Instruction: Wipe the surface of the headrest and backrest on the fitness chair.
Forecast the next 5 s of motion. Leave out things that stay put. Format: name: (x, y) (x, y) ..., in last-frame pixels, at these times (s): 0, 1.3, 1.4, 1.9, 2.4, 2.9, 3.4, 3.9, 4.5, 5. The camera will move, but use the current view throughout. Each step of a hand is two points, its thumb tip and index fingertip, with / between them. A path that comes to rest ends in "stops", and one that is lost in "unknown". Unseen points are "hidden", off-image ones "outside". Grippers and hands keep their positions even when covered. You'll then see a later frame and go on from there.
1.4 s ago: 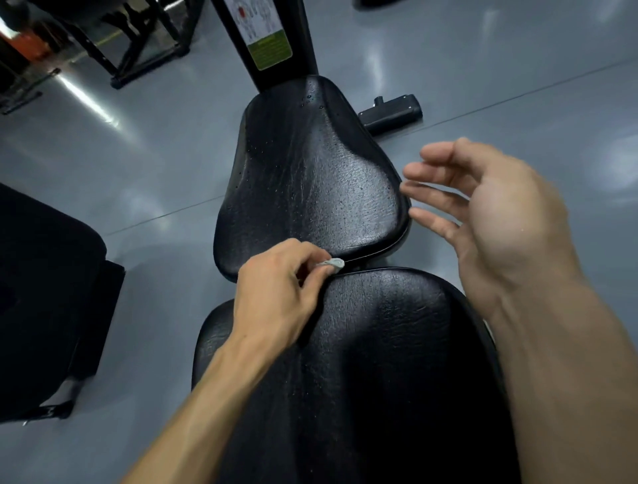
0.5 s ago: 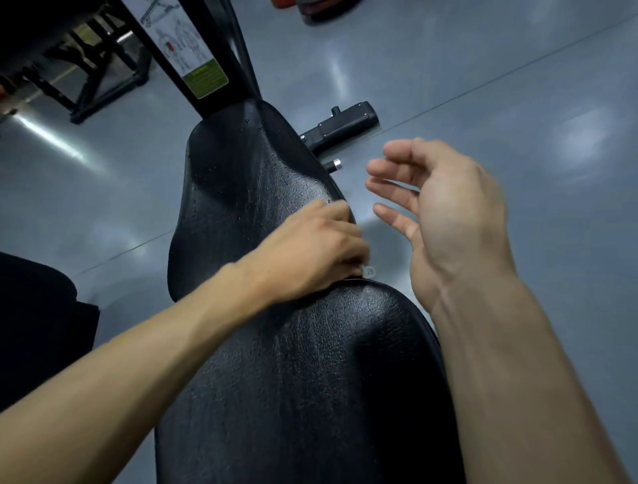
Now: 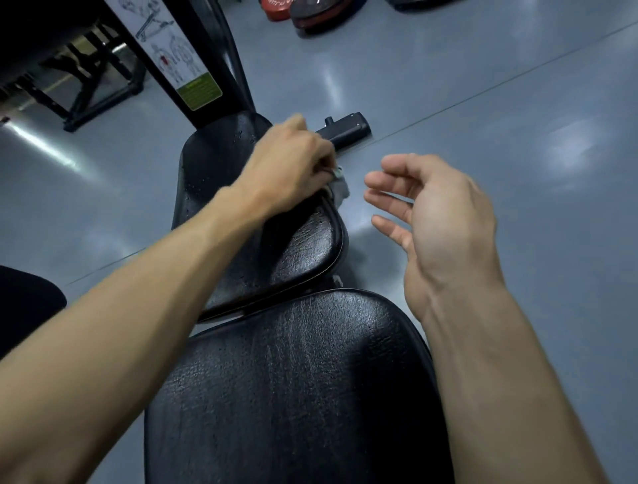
small gray cleaning cloth: (337, 187) (345, 259) (339, 222) (297, 218) (231, 211) (214, 241) (227, 284) (179, 268) (156, 218) (158, 216)
left hand: (331, 171)/(328, 166) (313, 271)/(345, 264) (304, 237)/(328, 224) (256, 240)/(281, 223) (215, 243)/(226, 223) (200, 277)/(209, 253) (199, 320)/(216, 295) (161, 301)/(173, 278) (152, 233)/(162, 227) (167, 232)/(170, 227)
right hand: (398, 163)/(381, 164) (385, 164)/(367, 167) (382, 165)/(365, 168) (376, 169)/(358, 172) (343, 191)/(323, 193) (313, 208)/(291, 213) (251, 256)/(239, 255) (241, 297)/(238, 285) (246, 284)/(235, 277) (238, 280)/(231, 274)

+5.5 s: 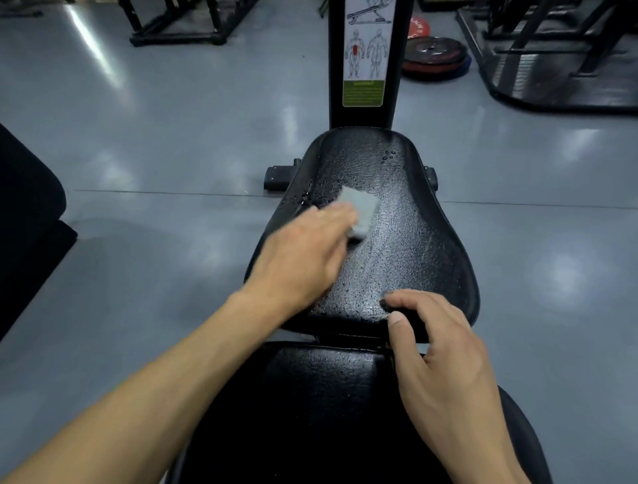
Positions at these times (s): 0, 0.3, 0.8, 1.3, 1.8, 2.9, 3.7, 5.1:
small gray cleaning cloth: (358, 212) (374, 216) (355, 203) (329, 192) (385, 224) (370, 146) (439, 207) (381, 132)
left hand: (339, 241)/(349, 220) (355, 258)/(369, 232) (336, 229)/(349, 212) (323, 222)/(330, 204) (360, 254)/(373, 234) (364, 169)/(365, 160) (412, 212)/(430, 212) (352, 143)/(365, 138)
right hand: (397, 314)/(383, 304) (408, 310)/(406, 275) (404, 311)/(397, 284) (400, 312)/(395, 286) (401, 311)/(395, 285) (404, 313)/(392, 289) (413, 309)/(400, 275) (418, 310)/(399, 281)

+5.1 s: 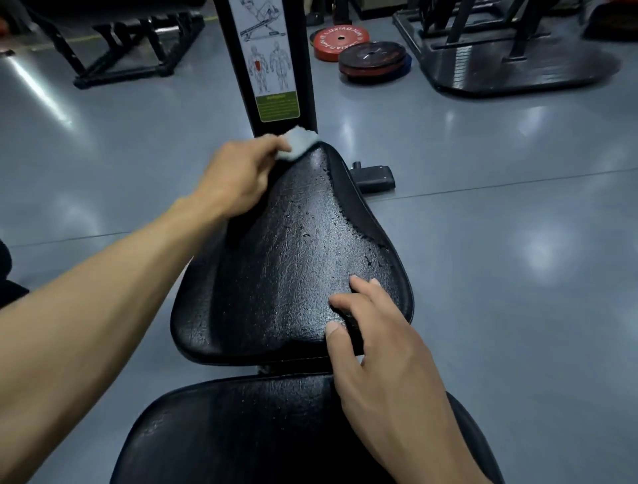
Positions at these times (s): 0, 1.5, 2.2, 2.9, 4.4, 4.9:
small gray cleaning cloth: (297, 143) (354, 186) (355, 273) (206, 332) hidden hidden
left hand: (269, 158)/(284, 151) (335, 193)/(349, 171) (326, 301)/(348, 262) (177, 357)/(199, 341) unknown
right hand: (334, 325)/(322, 295) (351, 311)/(342, 277) (361, 312)/(363, 272) (419, 302)/(406, 272) unknown

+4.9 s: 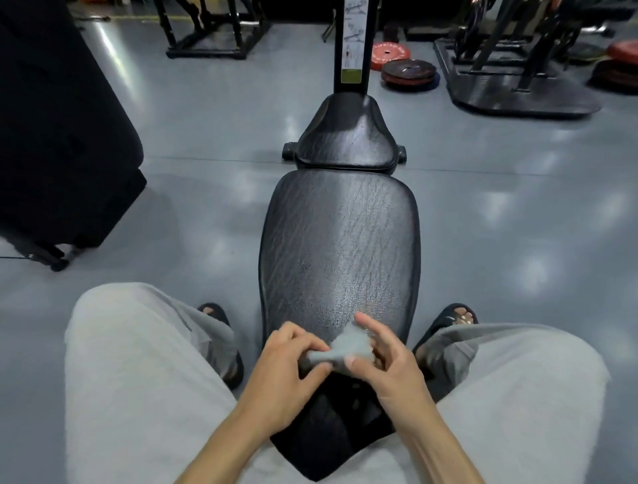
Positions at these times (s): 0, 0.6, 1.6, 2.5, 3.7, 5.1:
small gray cleaning cloth: (344, 349) (356, 332) (298, 287) (363, 270) (297, 263) (271, 225)
left hand: (331, 367)/(331, 356) (330, 336)/(328, 329) (257, 224)/(262, 223) (255, 236)/(255, 227) (260, 234)/(263, 228) (243, 234)/(262, 231)
right hand: (344, 363)/(352, 317) (357, 324)/(359, 325) (294, 285)/(296, 274) (362, 270)/(365, 267) (301, 264)/(303, 256) (260, 252)/(265, 230)

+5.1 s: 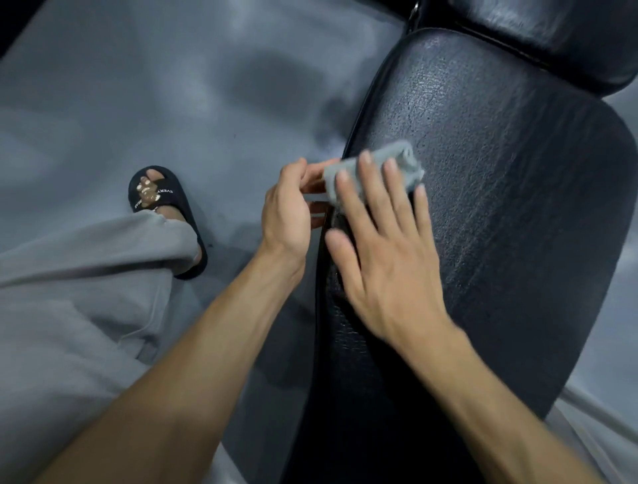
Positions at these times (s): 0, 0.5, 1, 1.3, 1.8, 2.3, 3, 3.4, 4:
small gray cleaning cloth: (374, 172) (392, 142) (378, 195) (425, 79) (423, 85) (394, 188) (385, 156) (486, 30) (507, 59)
left hand: (297, 165)/(340, 170) (297, 157)/(341, 164) (305, 125)/(352, 134) (304, 122)/(352, 130) (321, 113)/(361, 119) (325, 113)/(361, 116) (319, 119)/(363, 118) (334, 114)/(363, 115) (336, 118)/(363, 115)
right hand: (339, 230)/(352, 176) (359, 188)/(371, 136) (347, 246)/(354, 194) (382, 116)/(401, 73) (390, 125)/(406, 76) (354, 241)/(368, 194) (351, 216)/(360, 165) (451, 50)/(467, 19) (467, 86)/(489, 48)

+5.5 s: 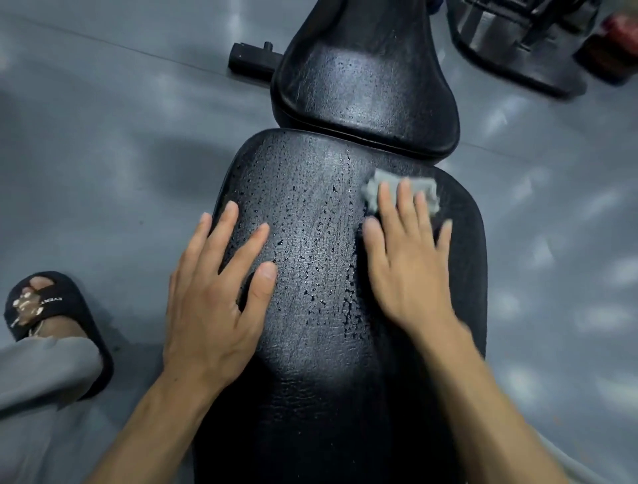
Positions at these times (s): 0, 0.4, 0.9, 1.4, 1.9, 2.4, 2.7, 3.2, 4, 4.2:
small gray cleaning cloth: (402, 194) (411, 289) (445, 174) (443, 308) (468, 310) (480, 244) (483, 330) (452, 450) (296, 384) (487, 358)
left hand: (266, 264)/(264, 227) (268, 265)/(264, 227) (267, 264)/(264, 226) (265, 264)/(262, 227) (266, 264)/(262, 227) (262, 262)/(260, 227) (264, 263)/(260, 227) (230, 285)/(245, 251) (189, 276)/(216, 254) (221, 294)/(236, 263)
right hand: (374, 219)/(390, 182) (373, 334)/(389, 284) (422, 188)/(435, 161) (409, 346)/(423, 297) (432, 350)/(449, 303) (459, 267)/(472, 233) (453, 369)/(470, 323) (448, 475)/(458, 436) (295, 363)/(311, 362) (500, 344)/(508, 347)

